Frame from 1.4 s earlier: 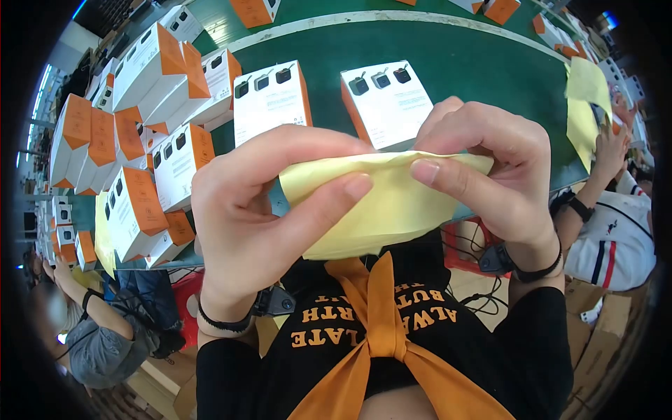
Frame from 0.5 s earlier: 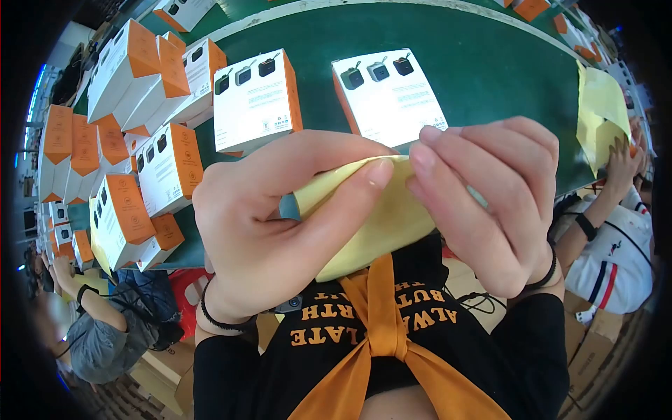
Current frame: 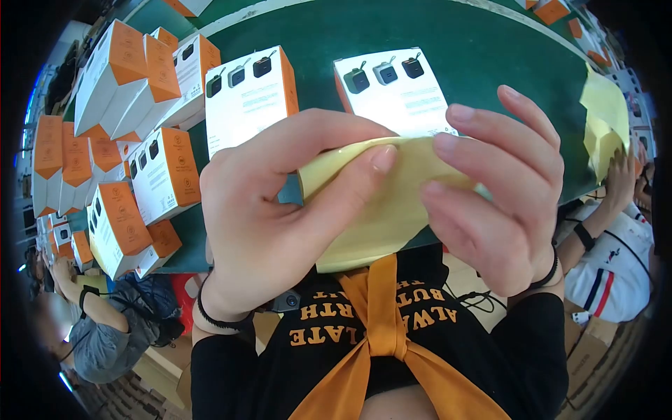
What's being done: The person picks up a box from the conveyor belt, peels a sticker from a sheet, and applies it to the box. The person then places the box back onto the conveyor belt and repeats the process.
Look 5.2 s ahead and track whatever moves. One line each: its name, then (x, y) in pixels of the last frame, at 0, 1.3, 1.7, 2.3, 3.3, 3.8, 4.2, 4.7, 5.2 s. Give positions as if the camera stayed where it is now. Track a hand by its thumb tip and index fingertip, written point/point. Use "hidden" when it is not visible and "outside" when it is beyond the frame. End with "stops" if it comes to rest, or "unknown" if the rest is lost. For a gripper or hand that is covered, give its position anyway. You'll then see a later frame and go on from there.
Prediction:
yellow sticker backing sheet: (380, 205) (353, 183) (355, 181) (341, 198) (192, 216) (374, 231) (401, 302) (390, 283) (381, 239)
white and orange speaker box: (391, 97) (405, 137) (406, 128) (404, 116) outside outside outside hidden hidden
white and orange speaker box: hidden hidden hidden outside outside (379, 100) stops
left hand: (373, 156)/(372, 141) (384, 113)/(375, 92) (386, 114)/(378, 93) (377, 117)/(360, 56) (170, 151)/(154, 90) (313, 176)/(276, 74) (334, 273)/(343, 249) (355, 256)/(366, 228) (355, 203)/(360, 184)
right hand: (428, 188)/(435, 179) (412, 71)/(413, 69) (405, 80)/(406, 78) (400, 138)/(408, 77) outside (499, 66)/(436, 75) (420, 243)/(434, 200) (432, 226)/(434, 219) (415, 199)/(422, 209)

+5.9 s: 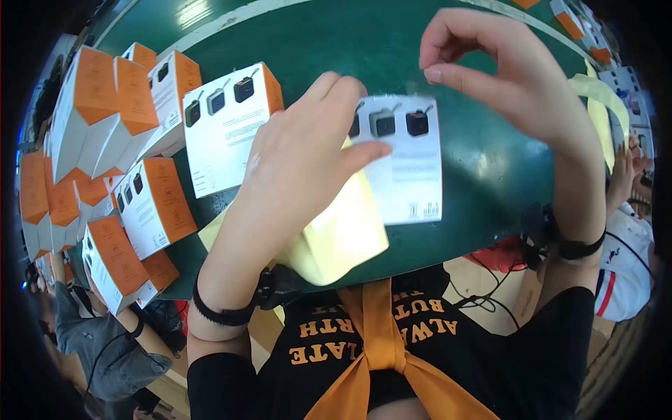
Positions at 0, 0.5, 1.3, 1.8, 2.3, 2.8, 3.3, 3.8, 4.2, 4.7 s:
yellow sticker backing sheet: (336, 231) (346, 230) (236, 314) (195, 306) (235, 269) (275, 389) (358, 403) (352, 396) (338, 418) outside
white and orange speaker box: (395, 160) (385, 145) (373, 145) outside outside stops
white and orange speaker box: hidden hidden outside outside (419, 121) (414, 180) stops
white and orange speaker box: (229, 126) (229, 126) (229, 126) (229, 126) (224, 118) (169, 230) stops
clear round sticker: (417, 82) (385, 98) hidden hidden hidden hidden hidden hidden hidden hidden
left hand: (371, 145)/(353, 99) (373, 155)/(353, 109) (240, 195)/(176, 97) (182, 203)/(137, 149) (238, 181)/(224, 133) (185, 381)/(148, 338) (299, 357)/(275, 354) (321, 377)/(317, 365) (234, 406)/(241, 369) (263, 389)/(234, 355)
right hand: (437, 74)/(435, 53) (392, 89)/(395, 87) (400, 204)/(348, 118) outside (411, 97)/(361, 60) (346, 402)/(322, 331) outside/(386, 384) (413, 382)/(437, 366) (449, 401)/(454, 378) outside/(448, 402)

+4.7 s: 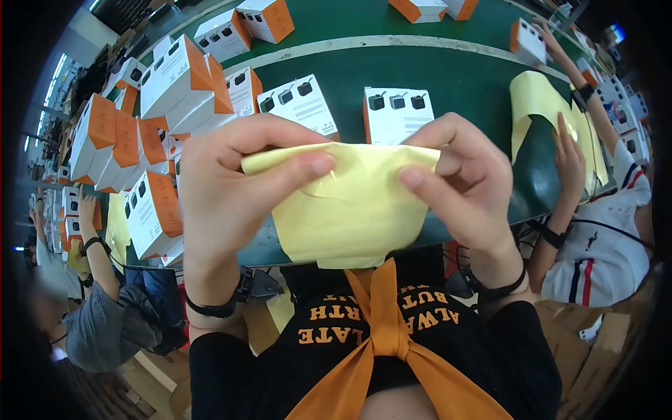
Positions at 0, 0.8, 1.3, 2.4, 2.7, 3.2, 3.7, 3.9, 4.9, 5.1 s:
yellow sticker backing sheet: (349, 202) (365, 217) (379, 239) (387, 211) (386, 208) (387, 207) (389, 201) (391, 200) (369, 188) (370, 185)
white and orange speaker box: (399, 115) (399, 115) (399, 115) (399, 115) (399, 115) (399, 115) (399, 115) (399, 115) (406, 147) (409, 149)
left hand: (324, 178)/(319, 152) (341, 192)/(330, 182) (371, 212)/(371, 202) (393, 162)/(390, 177) (390, 153)/(389, 167) (394, 154)/(394, 166) (395, 148)/(395, 159) (402, 142)/(402, 152) (389, 139)/(383, 116) (393, 139)/(385, 114)
right hand: (408, 166)/(408, 155) (400, 166)/(399, 174) (415, 184)/(411, 191) (419, 181)/(426, 166) (417, 170)/(423, 161) (423, 169)/(422, 160) (418, 169)/(421, 154) (423, 165)/(426, 155) (413, 106)/(418, 100) (410, 109)/(411, 107)

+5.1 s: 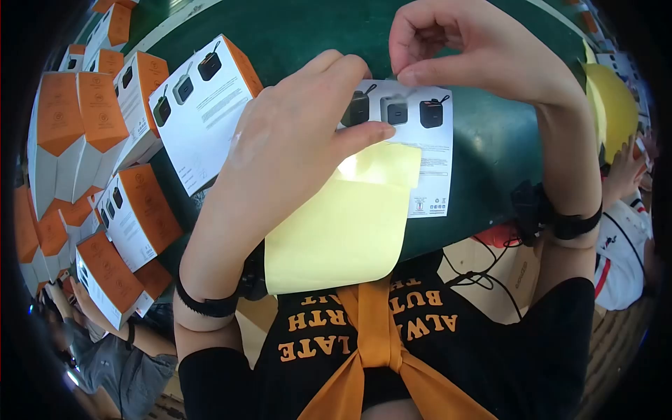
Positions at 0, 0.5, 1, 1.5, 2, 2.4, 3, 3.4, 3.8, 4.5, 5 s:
yellow sticker backing sheet: (341, 220) (343, 218) (324, 249) (240, 271) (232, 257) (250, 373) outside outside (290, 263) (333, 207) (336, 199)
white and orange speaker box: (404, 145) (404, 143) (392, 147) outside outside outside hidden hidden hidden hidden hidden
white and orange speaker box: hidden hidden hidden hidden outside (309, 188) (344, 163) (344, 163) (344, 163) (374, 144) (355, 139)
clear round sticker: hidden hidden hidden hidden hidden hidden hidden hidden hidden (359, 75) (337, 79)
left hand: (376, 130)/(357, 81) (377, 130)/(359, 83) (345, 158)/(336, 66) (224, 200)/(192, 144) (215, 189)/(199, 140) (122, 268)/(110, 203) outside outside/(279, 408) (316, 156)/(302, 136) (322, 125)/(316, 118) (322, 126)/(319, 118)
right hand: (413, 82)/(412, 75) (405, 72)/(405, 72) (387, 138)/(389, 81) outside unknown

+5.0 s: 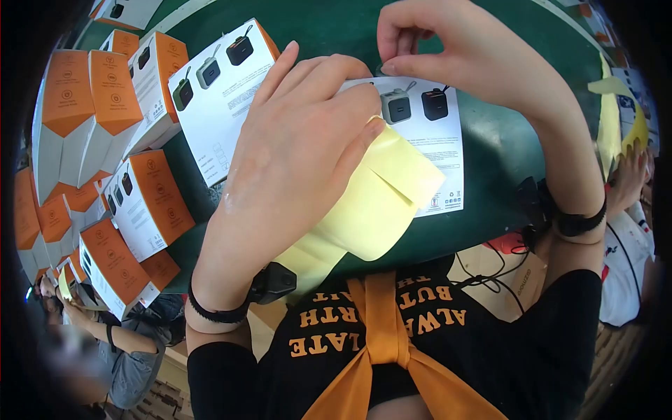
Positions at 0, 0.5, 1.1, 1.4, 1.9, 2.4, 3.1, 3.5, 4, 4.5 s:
yellow sticker backing sheet: (373, 199) (364, 205) (206, 343) (170, 341) (158, 335) outside outside outside outside (375, 287)
white and orange speaker box: (415, 142) (438, 144) outside hidden hidden hidden hidden hidden hidden hidden
left hand: (363, 123)/(360, 115) (359, 128)/(353, 117) (151, 289)/(160, 282) (133, 296)/(131, 292) (87, 275)/(84, 240) outside outside outside/(325, 410) outside (420, 50)/(417, 51)
right hand: (399, 62)/(406, 54) (414, 65)/(421, 59) outside unknown

